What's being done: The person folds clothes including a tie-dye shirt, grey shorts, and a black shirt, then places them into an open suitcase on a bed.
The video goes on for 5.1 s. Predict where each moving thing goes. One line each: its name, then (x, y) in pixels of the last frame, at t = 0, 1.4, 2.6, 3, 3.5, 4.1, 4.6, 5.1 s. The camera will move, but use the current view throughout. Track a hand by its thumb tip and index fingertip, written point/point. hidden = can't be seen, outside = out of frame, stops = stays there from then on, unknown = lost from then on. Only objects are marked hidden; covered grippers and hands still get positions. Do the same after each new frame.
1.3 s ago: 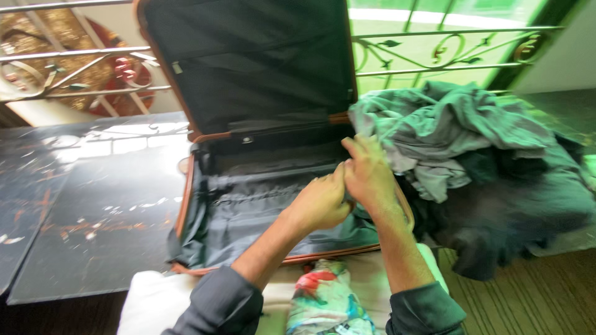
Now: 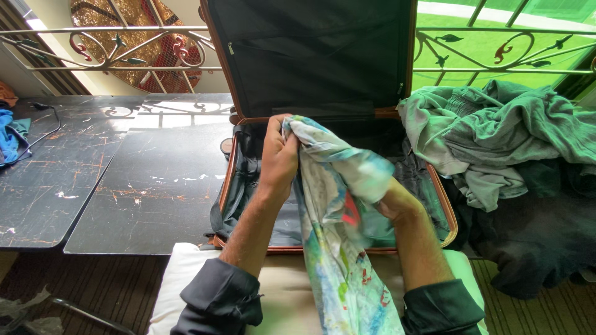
white tie-dye shirt: (337, 219) (333, 206) (331, 206) (322, 183) (325, 217) (312, 196) (331, 206) (330, 193)
left hand: (297, 128)/(298, 120) (272, 140)/(282, 130) (268, 154)/(263, 133) (247, 132)/(239, 107) (278, 179)/(273, 168) (241, 142)/(259, 140) (291, 175)/(276, 157) (296, 180)/(292, 176)
right hand: (341, 184)/(335, 175) (368, 165)/(383, 125) (411, 149)/(422, 131) (397, 157)/(419, 136) (401, 159)/(386, 137) (381, 160)/(372, 157) (375, 170)/(393, 142) (325, 216)/(326, 184)

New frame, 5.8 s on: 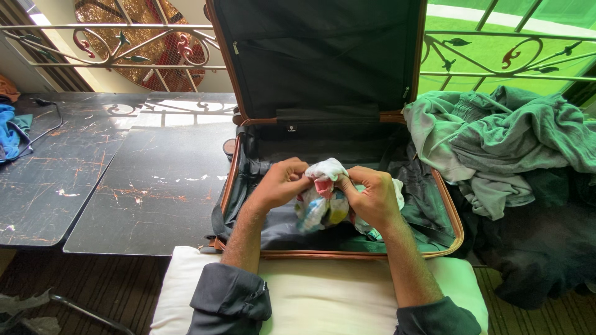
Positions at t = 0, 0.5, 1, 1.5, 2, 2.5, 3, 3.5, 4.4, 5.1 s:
white tie-dye shirt: (331, 197) (328, 191) (344, 175) (302, 181) (283, 176) (287, 171) (286, 167) (304, 166) (334, 178) (331, 184)
left hand: (315, 177)/(316, 175) (322, 194)/(323, 180) (292, 159)/(294, 167) (256, 134)/(269, 126) (267, 153)/(272, 121) (261, 156)/(273, 115) (253, 148)/(269, 114) (256, 134)/(244, 99) (258, 157)/(246, 153) (253, 134)/(259, 151)
right hand: (337, 177)/(335, 177) (358, 147)/(350, 165) (440, 116)/(421, 104) (382, 160)/(407, 122) (330, 195)/(324, 194) (324, 186)/(333, 150) (318, 197)/(318, 197) (360, 167)/(381, 120) (421, 144)/(427, 136) (399, 134)/(392, 128)

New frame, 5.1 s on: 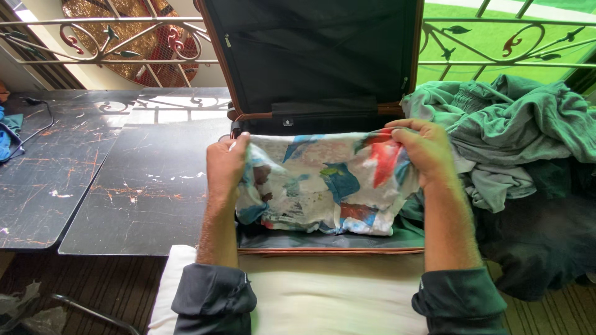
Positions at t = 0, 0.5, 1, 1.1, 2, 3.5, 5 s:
white tie-dye shirt: (326, 183) (325, 191) (319, 180) (324, 175) (317, 185) (327, 159) (322, 167)
left hand: (246, 135)/(252, 151) (324, 166)/(320, 137) (294, 142)/(301, 118) (294, 137)/(291, 118) (301, 153)/(310, 156) (319, 164)/(306, 148) (312, 181)/(314, 159)
right hand: (393, 132)/(387, 126) (335, 147)/(327, 123) (341, 164)/(334, 150) (349, 149)/(342, 139) (322, 193)/(325, 137) (332, 168)/(340, 130) (332, 162)/(336, 133)

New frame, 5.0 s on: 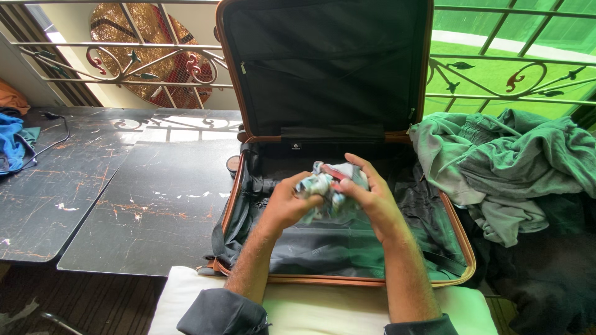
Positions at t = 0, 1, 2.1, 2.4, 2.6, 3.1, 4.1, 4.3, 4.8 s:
white tie-dye shirt: (331, 189) (295, 159) (280, 156) stops
grey shorts: (526, 151) (526, 151) (526, 151) (526, 151) (526, 151) outside outside outside (530, 146)
left hand: (321, 203)/(323, 181) (288, 170)/(271, 147) (374, 181)/(382, 154) (470, 174)/(498, 142) (518, 189)/(557, 151) (506, 178)/(528, 150) (537, 181)/(570, 124) (512, 164)/(534, 141) (465, 121)/(481, 115)
right hand: (342, 185)/(346, 157) (303, 172)/(308, 150) (383, 186)/(389, 153) (487, 173)/(507, 147) (530, 188)/(561, 154) (543, 184)/(553, 177) (570, 177)/(576, 155) (554, 173)/(565, 149) (489, 177)/(552, 129)

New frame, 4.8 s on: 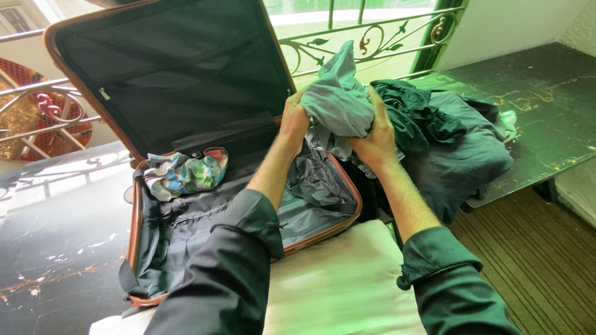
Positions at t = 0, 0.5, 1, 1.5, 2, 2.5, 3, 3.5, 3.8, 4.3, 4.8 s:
grey shorts: (337, 104) (244, 155) (227, 181) (246, 181) (251, 194) (221, 181) (250, 170) (252, 177) (243, 185) (247, 183) (259, 177)
left hand: (315, 95)/(327, 86) (218, 145)/(229, 137) (195, 174)/(192, 161) (198, 182)/(210, 182) (236, 202)/(232, 180) (181, 167)/(191, 158) (200, 171)/(200, 177) (236, 195)/(222, 161) (212, 179)/(206, 173) (220, 184)/(217, 175) (231, 228)/(224, 202)
right hand: (347, 136)/(372, 85) (248, 170)/(251, 139) (239, 179)/(237, 149) (263, 149)/(270, 139) (255, 162)/(252, 144) (235, 198)/(233, 177) (271, 145)/(265, 144) (256, 161)/(249, 152) (247, 162)/(263, 141) (257, 164)/(249, 154) (291, 151)/(285, 139)

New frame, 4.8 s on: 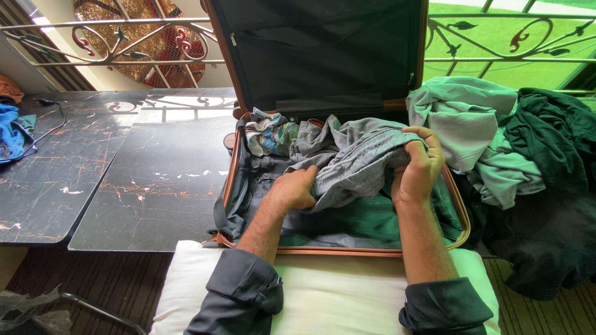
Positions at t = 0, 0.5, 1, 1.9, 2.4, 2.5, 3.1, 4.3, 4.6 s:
grey shorts: (352, 160) (338, 151) (334, 148) (325, 148) (334, 189) (332, 188) (347, 165) (338, 156) (334, 164)
left hand: (313, 201)/(311, 174) (268, 136)/(273, 127) (280, 135)/(275, 123) (259, 127)/(251, 116) (333, 169)/(330, 138) (331, 169)/(325, 138) (335, 180)/(338, 150) (314, 165)/(313, 140) (316, 156)/(314, 146)
right hand: (409, 144)/(408, 130) (411, 151)/(401, 134) (394, 146)/(397, 126) (386, 152)/(388, 144) (346, 175)/(347, 148) (345, 177)/(346, 142) (364, 151)/(385, 146) (360, 169)/(367, 121) (361, 162)/(366, 141)

